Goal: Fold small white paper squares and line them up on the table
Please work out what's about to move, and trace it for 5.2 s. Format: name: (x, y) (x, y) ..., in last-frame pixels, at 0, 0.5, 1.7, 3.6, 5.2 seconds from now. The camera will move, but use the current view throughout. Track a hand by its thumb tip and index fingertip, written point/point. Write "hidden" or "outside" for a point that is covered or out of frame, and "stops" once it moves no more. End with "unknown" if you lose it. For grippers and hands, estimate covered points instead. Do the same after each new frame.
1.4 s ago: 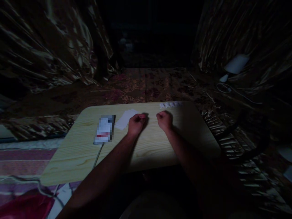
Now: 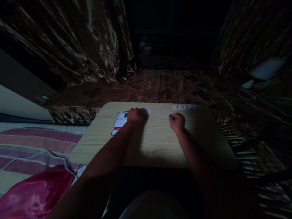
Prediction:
white paper sheet: (146, 111) (146, 111) (145, 110) (148, 114) (156, 107)
left hand: (142, 116)/(138, 113) (143, 116)/(138, 112) (143, 116)/(138, 110) (149, 111)/(147, 112) (157, 105)/(155, 105)

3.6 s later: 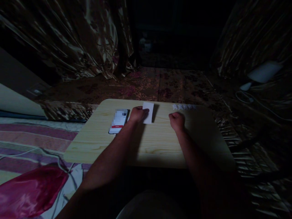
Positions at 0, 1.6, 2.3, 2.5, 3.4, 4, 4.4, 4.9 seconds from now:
white paper sheet: (148, 113) (159, 112) (158, 112) (159, 114) (156, 114) (160, 110) stops
left hand: (149, 110)/(147, 110) (157, 104)/(155, 103) (157, 105)/(156, 102) (157, 105)/(157, 105) (155, 104)/(155, 106) (162, 107)/(160, 103) stops
right hand: (170, 115)/(170, 118) (160, 107)/(160, 105) (159, 108)/(162, 107) (159, 107)/(161, 107) (155, 110)/(160, 109) (161, 105)/(165, 107) stops

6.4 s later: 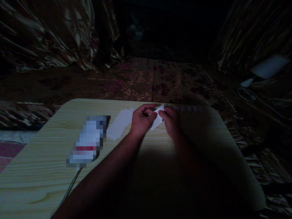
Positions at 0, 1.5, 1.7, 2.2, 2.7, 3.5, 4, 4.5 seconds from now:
left hand: (158, 113)/(156, 106) (156, 112)/(154, 108) (155, 111)/(152, 107) (154, 111)/(153, 106) (153, 110)/(152, 106) (155, 111)/(154, 107) (157, 112)/(156, 109) (157, 112)/(156, 110)

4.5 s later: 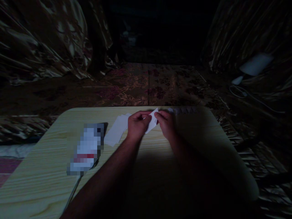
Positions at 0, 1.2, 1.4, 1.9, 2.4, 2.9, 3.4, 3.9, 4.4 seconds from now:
white paper sheet: (153, 120) (154, 121) (154, 121) (154, 121) (154, 121) (152, 121) (150, 119) (149, 118) (147, 117)
left hand: (152, 116)/(151, 114) (153, 117)/(153, 114) (154, 117)/(153, 114) (153, 116)/(152, 114) (154, 117)/(153, 115) (152, 116)/(151, 114) (149, 115)/(148, 112) (147, 114)/(147, 111) (145, 113)/(143, 110)
right hand: (154, 113)/(155, 118) (158, 111)/(157, 115) (159, 110)/(158, 114) (157, 110)/(157, 113) (159, 110)/(159, 117) (152, 113)/(155, 119) (152, 115)/(153, 117) stops

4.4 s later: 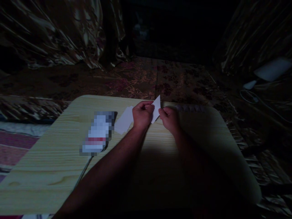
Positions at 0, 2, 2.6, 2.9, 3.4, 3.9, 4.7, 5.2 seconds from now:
white paper sheet: (156, 109) (160, 117) (159, 118) (156, 115) (159, 115) stops
left hand: (155, 105)/(153, 102) (162, 111)/(161, 110) (162, 110)/(160, 110) (158, 106)/(155, 109) (161, 110)/(160, 107) (160, 111)/(160, 106) (157, 109)/(156, 107) (155, 108)/(156, 106)

